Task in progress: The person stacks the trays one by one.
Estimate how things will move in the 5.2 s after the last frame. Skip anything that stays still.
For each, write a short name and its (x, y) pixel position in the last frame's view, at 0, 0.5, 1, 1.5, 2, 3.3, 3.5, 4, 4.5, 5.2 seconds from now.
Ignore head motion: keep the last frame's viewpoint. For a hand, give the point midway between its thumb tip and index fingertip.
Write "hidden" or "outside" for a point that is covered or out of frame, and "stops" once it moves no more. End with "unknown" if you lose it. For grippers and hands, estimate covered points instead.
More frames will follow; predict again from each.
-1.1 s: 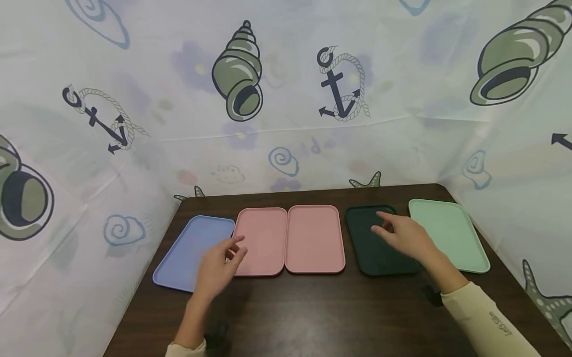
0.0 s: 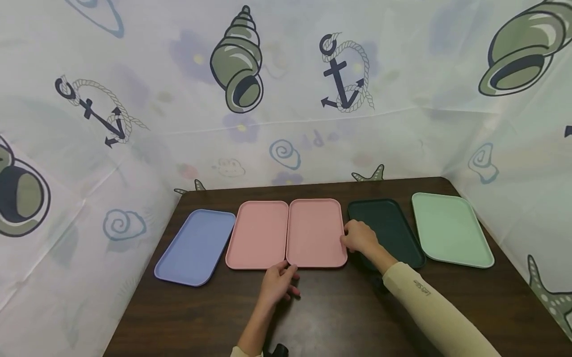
pink tray: (316, 232) (320, 225) (321, 219) (322, 219) (317, 214) stops
pink tray: (259, 234) (259, 234) (259, 234) (259, 234) (259, 234) (260, 234) (259, 234) (260, 236) (293, 249) (320, 246)
left hand: (284, 263) (291, 256) (294, 250) (291, 250) (276, 256) (224, 258) (223, 259) (223, 263) (257, 281) (284, 276)

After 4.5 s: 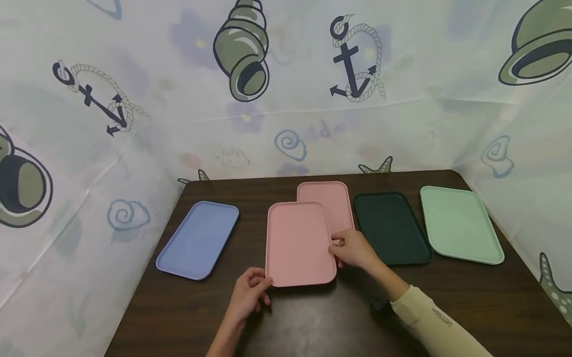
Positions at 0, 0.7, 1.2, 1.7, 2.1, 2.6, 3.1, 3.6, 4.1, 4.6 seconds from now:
pink tray: (299, 243) (327, 240) (327, 231) (327, 222) (327, 218) (326, 214) (327, 212) (320, 214) stops
left hand: (263, 275) (290, 270) (291, 257) (291, 245) (291, 239) (292, 236) (293, 238) (298, 232) (350, 258) (368, 263)
right hand: (322, 243) (348, 240) (347, 229) (345, 220) (344, 214) (343, 212) (343, 215) (361, 215) (402, 209) (404, 217)

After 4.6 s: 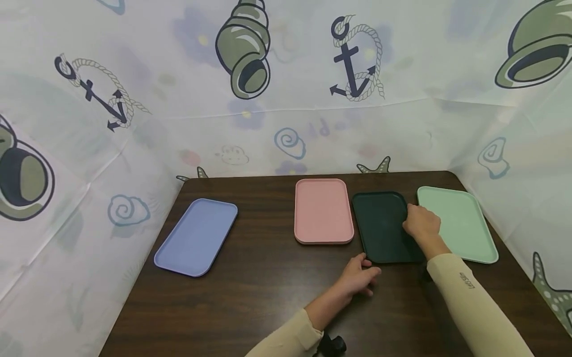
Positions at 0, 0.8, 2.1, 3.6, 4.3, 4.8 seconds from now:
dark green tray: (388, 227) (390, 228) (330, 252) (326, 229) (324, 219) (324, 215)
left hand: (365, 261) (354, 251) (296, 282) (291, 250) (288, 238) (288, 232)
right hand: (401, 216) (409, 218) (350, 234) (345, 220) (343, 212) (343, 209)

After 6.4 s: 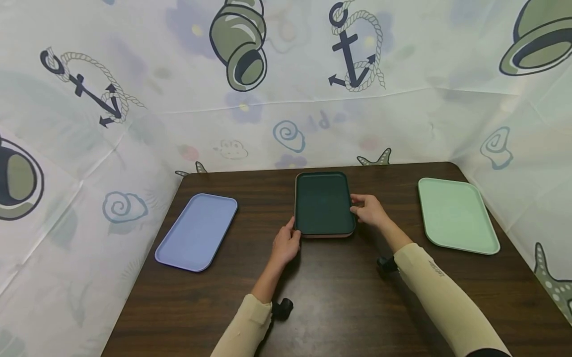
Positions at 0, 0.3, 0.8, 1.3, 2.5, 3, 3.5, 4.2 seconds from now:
mint green tray: (457, 215) (457, 215) (457, 215) (457, 215) hidden (453, 218) (439, 220) (389, 221)
left hand: (289, 223) (290, 224) (339, 240) (393, 254) (411, 233) (408, 233) (399, 237) (349, 245)
right hand: (343, 202) (347, 208) (397, 205) (472, 209) unknown

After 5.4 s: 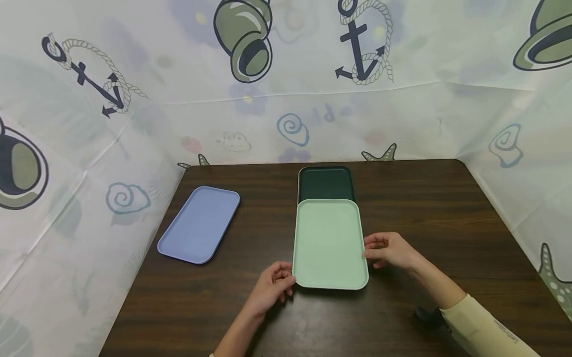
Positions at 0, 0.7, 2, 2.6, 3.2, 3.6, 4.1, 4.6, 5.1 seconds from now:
mint green tray: (329, 243) (329, 230) (329, 210) (328, 202) (328, 199) stops
left hand: (289, 273) (290, 257) (291, 235) (292, 227) (292, 221) (292, 220) (292, 221) (290, 224) (276, 236)
right hand: (354, 247) (354, 235) (351, 215) (350, 209) (349, 205) (349, 203) (349, 204) (350, 205) (348, 198)

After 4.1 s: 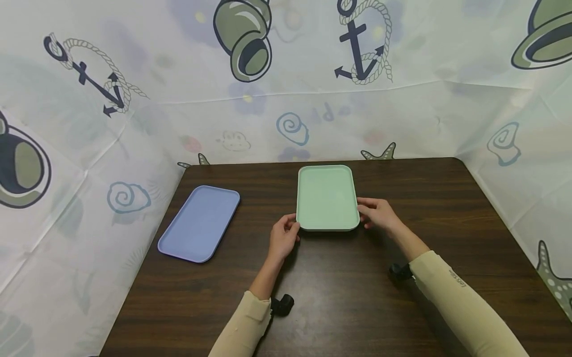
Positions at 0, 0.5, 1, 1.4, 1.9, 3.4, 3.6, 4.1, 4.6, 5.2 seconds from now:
blue tray: (200, 223) (200, 223) (200, 223) (200, 223) (200, 223) (206, 227) (209, 229) (216, 232) (217, 230) (245, 220)
left hand: (291, 219) (290, 222) (275, 235) (238, 246) (165, 247) (164, 253) (168, 255) (179, 260) (183, 264) (207, 253)
right hand: (348, 203) (349, 204) (348, 196) (300, 215) (247, 247) (228, 247) (232, 244) (238, 239) (244, 237) (273, 233)

